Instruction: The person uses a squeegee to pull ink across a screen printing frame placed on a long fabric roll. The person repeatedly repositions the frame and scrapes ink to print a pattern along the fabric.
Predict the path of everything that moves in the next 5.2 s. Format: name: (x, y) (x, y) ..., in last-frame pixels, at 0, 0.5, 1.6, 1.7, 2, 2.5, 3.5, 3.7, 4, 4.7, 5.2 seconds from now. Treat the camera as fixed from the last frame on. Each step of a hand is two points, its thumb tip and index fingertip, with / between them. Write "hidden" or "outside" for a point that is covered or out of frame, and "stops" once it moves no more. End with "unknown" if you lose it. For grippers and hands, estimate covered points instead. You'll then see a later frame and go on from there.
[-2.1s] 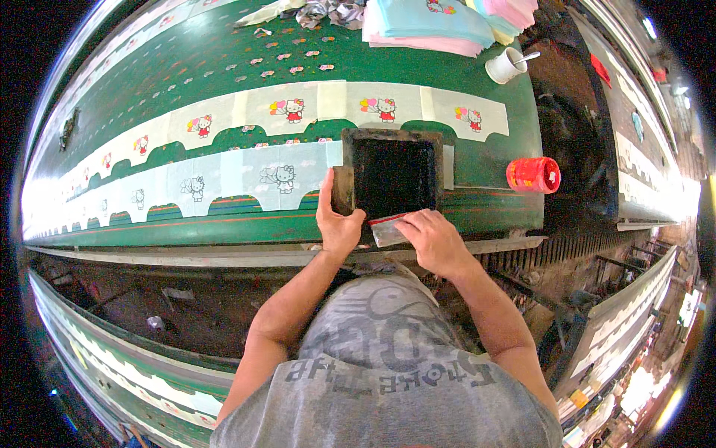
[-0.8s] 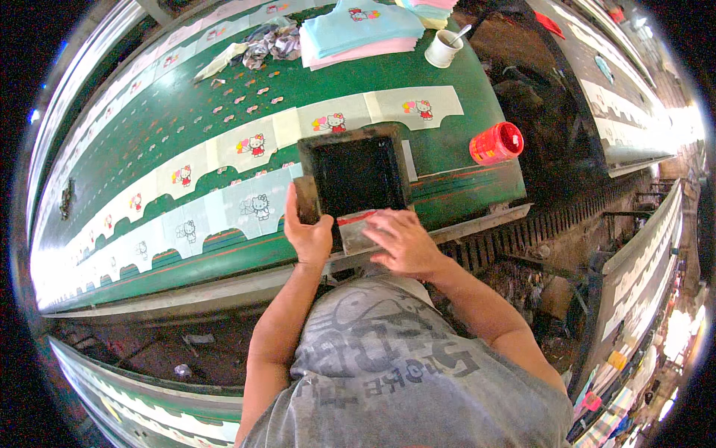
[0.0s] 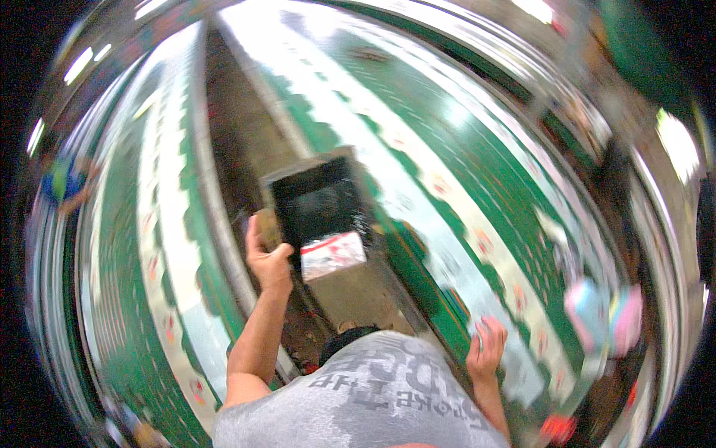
wooden screen printing frame: (320, 213) (228, 240) (253, 443) outside outside outside outside outside outside outside outside
squeegee with red stripe: (332, 255) (256, 268) (287, 421) (295, 432) outside outside outside outside outside outside outside
left hand: (285, 246)/(254, 215) (220, 284)/(188, 276) outside outside outside outside outside unknown
right hand: (476, 335)/(478, 325) (375, 245)/(362, 237) (228, 315)/(219, 325) (230, 323)/(222, 333) (258, 388)/(257, 393) (268, 422)/(266, 423) outside outside outside outside outside

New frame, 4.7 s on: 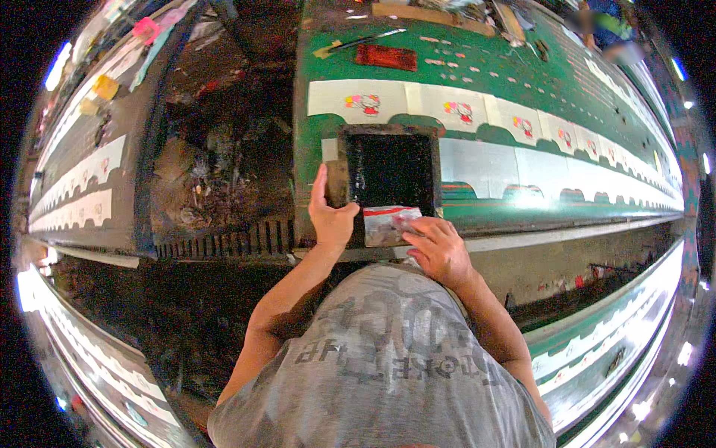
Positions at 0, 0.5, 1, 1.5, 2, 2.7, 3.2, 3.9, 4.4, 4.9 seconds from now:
wooden screen printing frame: (390, 179) (391, 178) (390, 185) (390, 182) (456, 173) (483, 179) (484, 184) (484, 179) (519, 174) (546, 181)
squeegee with red stripe: (392, 225) (393, 218) (384, 151) (386, 223) (457, 218) (490, 217) (485, 151) (488, 216) (530, 211) (557, 211)
left hand: (353, 203)/(324, 165) (353, 200)/(327, 163) (345, 191)/(326, 161) (352, 195)/(327, 162) (417, 198)/(393, 159) (451, 197)/(430, 160) (448, 190)/(430, 163) (452, 195)/(431, 163) (494, 197)/(480, 162) (525, 200)/(512, 168)
right hand: (416, 248)/(409, 231) (408, 226)/(394, 213) (409, 158)/(384, 144) (404, 235)/(386, 218) (473, 230)/(468, 219) (504, 226)/(494, 215) (499, 161)/(486, 150) (500, 228)/(490, 214) (542, 227)/(540, 216) (568, 223)/(567, 214)

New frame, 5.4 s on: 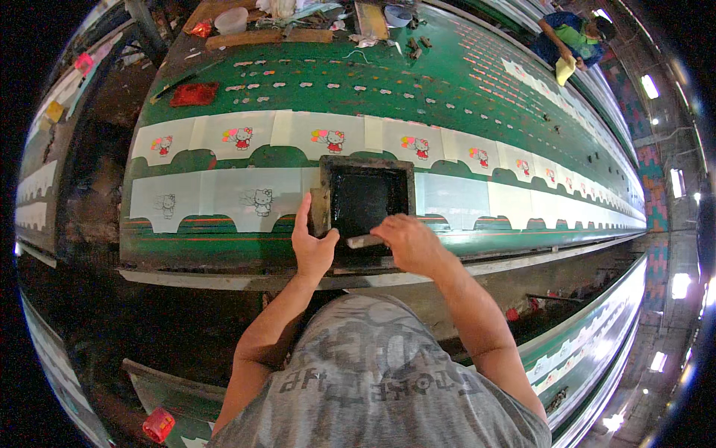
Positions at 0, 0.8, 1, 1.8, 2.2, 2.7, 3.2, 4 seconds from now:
wooden screen printing frame: (367, 211) (367, 214) (367, 211) (455, 214) (449, 211) (446, 217) (452, 209) (508, 213)
squeegee with red stripe: (370, 240) (365, 248) (365, 253) (466, 249) (463, 239) (449, 196) (458, 248) (519, 245)
left hand: (331, 229)/(309, 194) (326, 226)/(306, 196) (326, 229)/(303, 193) (425, 232)/(407, 198) (419, 226)/(401, 197) (412, 221)/(396, 194) (423, 223)/(407, 194) (489, 229)/(479, 199)
right hand: (390, 243)/(375, 232) (384, 261)/(366, 243) (384, 266)/(370, 249) (477, 260)/(474, 251) (474, 242)/(464, 232) (461, 206)/(448, 192) (468, 261)/(457, 245) (526, 254)/(527, 244)

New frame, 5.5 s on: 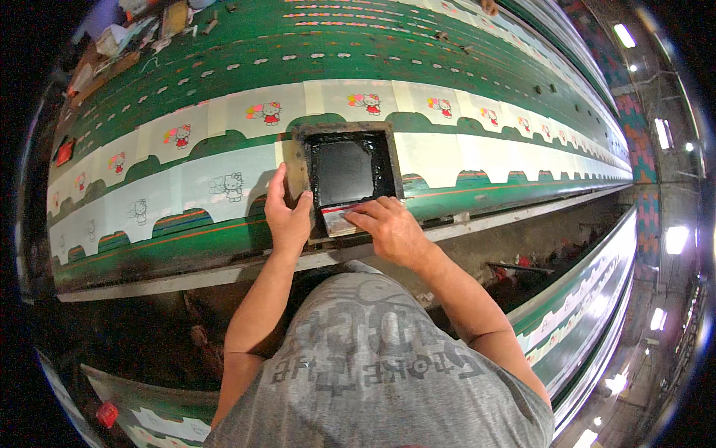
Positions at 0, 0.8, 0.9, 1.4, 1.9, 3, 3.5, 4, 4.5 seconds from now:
wooden screen printing frame: (348, 179) (412, 169) (424, 169) (430, 170) (433, 172) (432, 168) (484, 165) (486, 168) (490, 169)
squeegee with red stripe: (348, 218) (418, 214) (428, 212) (451, 208) (446, 186) (449, 205) (500, 197) (504, 199) (495, 144)
left hand: (308, 191)/(283, 163) (382, 194)/(355, 155) (394, 192)/(368, 156) (401, 192)/(377, 157) (401, 180)/(380, 152) (406, 189)/(382, 152) (465, 186)/(446, 155) (467, 186)/(451, 154) (469, 174)/(451, 151)
right hand: (370, 229)/(350, 212) (490, 211)/(492, 204) (493, 209)/(499, 208) (468, 229)/(465, 216) (464, 187)/(452, 181) (465, 215)/(461, 204) (512, 208)/(511, 198) (513, 207)/(508, 197) (506, 149)/(499, 141)

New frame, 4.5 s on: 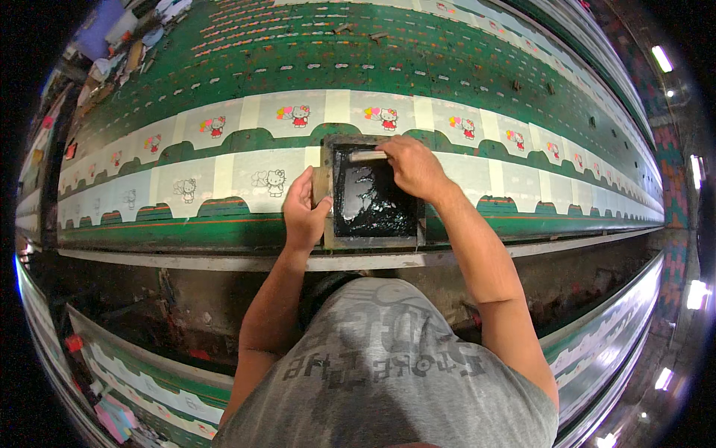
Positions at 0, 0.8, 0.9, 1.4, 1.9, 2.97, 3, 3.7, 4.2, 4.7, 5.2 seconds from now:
wooden screen printing frame: (374, 192) (373, 192) (370, 189) (443, 193) (455, 192) (457, 199) (456, 200) (469, 187) (517, 195) stops
squeegee with red stripe: (373, 156) (366, 237) (364, 236) (436, 236) (458, 234) (457, 188) (458, 194) (474, 229) (524, 229) (524, 228) (523, 170)
left hand: (328, 198)/(311, 169) (333, 206)/(309, 171) (329, 209)/(307, 171) (405, 212)/(380, 171) (424, 210)/(401, 170) (420, 207)/(403, 174) (421, 207)/(404, 174) (440, 210)/(420, 170) (495, 212)/(480, 178) (497, 211)/(483, 177) (495, 204)/(481, 178)
right hand: (395, 163)/(380, 152) (379, 257)/(370, 236) (385, 256)/(382, 235) (478, 240)/(480, 227) (467, 254)/(464, 240) (475, 196)/(459, 182) (474, 203)/(459, 189) (490, 239)/(487, 225) (533, 239)/(534, 231) (532, 234)/(527, 226) (533, 178)/(524, 168)

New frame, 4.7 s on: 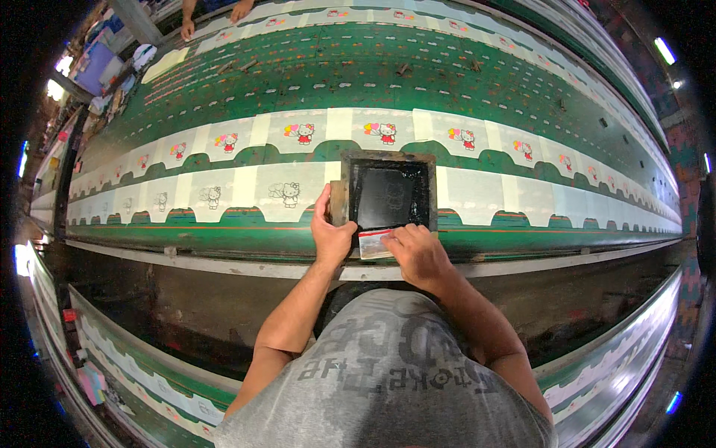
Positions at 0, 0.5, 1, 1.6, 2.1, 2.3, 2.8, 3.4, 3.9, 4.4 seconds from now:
wooden screen printing frame: (389, 202) (390, 206) (390, 206) (432, 200) (466, 204) (468, 205) (471, 208) (472, 209) (480, 203) (528, 209)
squeegee with red stripe: (384, 243) (388, 168) (382, 245) (431, 244) (474, 242) (474, 245) (475, 200) (473, 224) (485, 244) (539, 244)
left hand: (352, 223)/(329, 184) (351, 215)/(334, 185) (353, 217)/(331, 184) (394, 222)/(370, 181) (433, 224)/(410, 185) (435, 224)/(414, 187) (438, 216)/(419, 187) (438, 219)/(421, 190) (451, 223)/(429, 186) (505, 227)/(490, 193)
right hand: (399, 251)/(388, 241) (407, 177)/(390, 165) (401, 257)/(382, 242) (452, 260)/(444, 244) (495, 255)/(489, 244) (486, 257)/(478, 244) (490, 207)/(480, 200) (487, 236)/(473, 221) (499, 256)/(494, 241) (551, 255)/(547, 245)

